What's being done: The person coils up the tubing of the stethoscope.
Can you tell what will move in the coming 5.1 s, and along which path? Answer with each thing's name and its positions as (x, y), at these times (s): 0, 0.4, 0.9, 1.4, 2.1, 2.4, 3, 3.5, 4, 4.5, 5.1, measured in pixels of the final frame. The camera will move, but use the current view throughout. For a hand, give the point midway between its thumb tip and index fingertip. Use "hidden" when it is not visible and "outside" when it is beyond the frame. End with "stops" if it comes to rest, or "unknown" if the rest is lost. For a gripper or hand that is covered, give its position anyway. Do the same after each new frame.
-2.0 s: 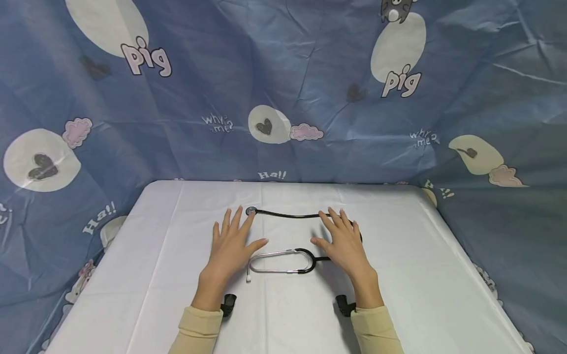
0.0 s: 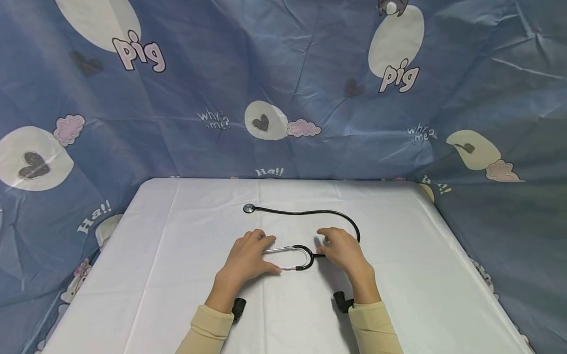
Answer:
black stethoscope: (305, 244) (305, 244) (304, 244) (304, 244) (304, 240) (304, 237) (304, 231) (299, 226) (296, 224) (292, 225) (290, 230)
left hand: (272, 255) (269, 260) (268, 261) (268, 261) (268, 254) (269, 251) (273, 246) (270, 235) (266, 232) (265, 232) (266, 239)
right hand: (311, 241) (312, 248) (312, 252) (316, 255) (315, 247) (315, 245) (315, 240) (305, 238) (296, 240) (287, 252) (282, 256)

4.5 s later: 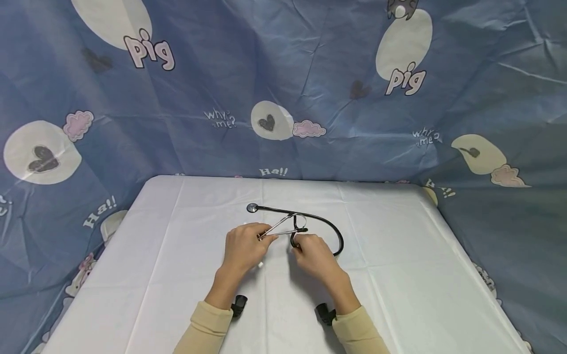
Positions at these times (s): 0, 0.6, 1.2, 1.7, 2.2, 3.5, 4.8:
black stethoscope: (296, 225) (295, 230) (295, 236) (304, 249) (310, 252) (289, 219) (295, 236)
left hand: (269, 232) (270, 238) (278, 248) (291, 258) (296, 263) (275, 226) (280, 238)
right hand: (291, 251) (285, 255) (288, 247) (301, 241) (307, 238) (289, 243) (304, 240)

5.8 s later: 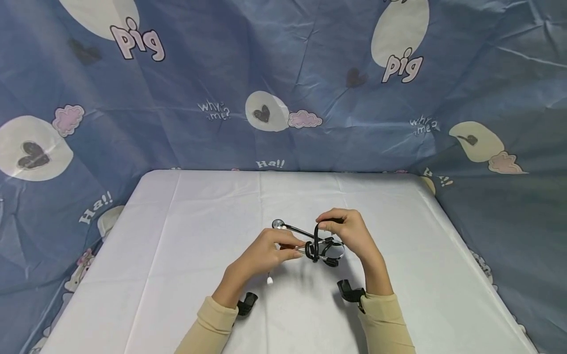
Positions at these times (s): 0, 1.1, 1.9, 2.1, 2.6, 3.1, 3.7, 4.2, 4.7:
black stethoscope: (312, 248) (289, 216) (273, 206) (271, 205) (283, 219) (298, 235) (316, 247) (315, 245) (305, 232)
left hand: (299, 251) (273, 220) (256, 212) (254, 211) (266, 221) (281, 236) (297, 248) (294, 245) (285, 235)
right hand: (311, 223) (292, 230) (281, 234) (281, 239) (293, 240) (303, 226) (313, 216) (314, 217) (306, 228)

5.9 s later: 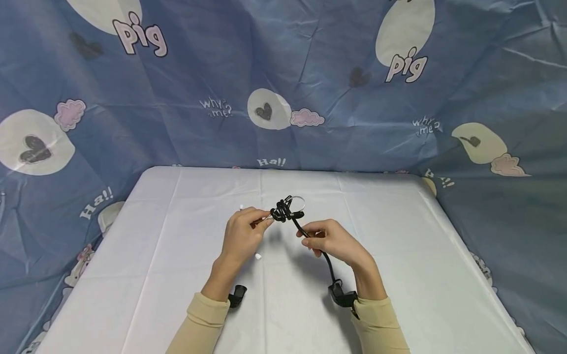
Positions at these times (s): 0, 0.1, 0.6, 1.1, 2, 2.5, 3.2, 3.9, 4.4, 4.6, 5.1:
black stethoscope: (285, 213) (284, 214) (292, 220) (302, 233) (314, 244) (300, 222) (281, 207) (294, 217) (303, 220) stops
left hand: (266, 217) (266, 218) (274, 225) (284, 236) (293, 245) (282, 226) (264, 213) (277, 224) (286, 228) stops
right hand: (294, 240) (295, 244) (302, 234) (305, 223) (314, 223) (304, 222) (294, 224) (304, 222) (308, 210) (310, 204) (312, 206)

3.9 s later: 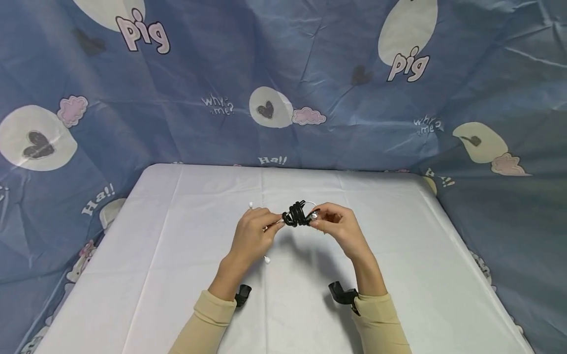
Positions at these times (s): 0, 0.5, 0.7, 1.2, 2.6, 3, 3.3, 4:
black stethoscope: (295, 215) (305, 217) (306, 218) (308, 217) (303, 217) (303, 216) (303, 216) (299, 219)
left hand: (278, 222) (287, 226) (288, 226) (290, 224) (285, 222) (285, 224) (284, 224) (279, 224)
right hand: (305, 220) (309, 208) (311, 202) (313, 204) (308, 210) (308, 209) (307, 209) (304, 215)

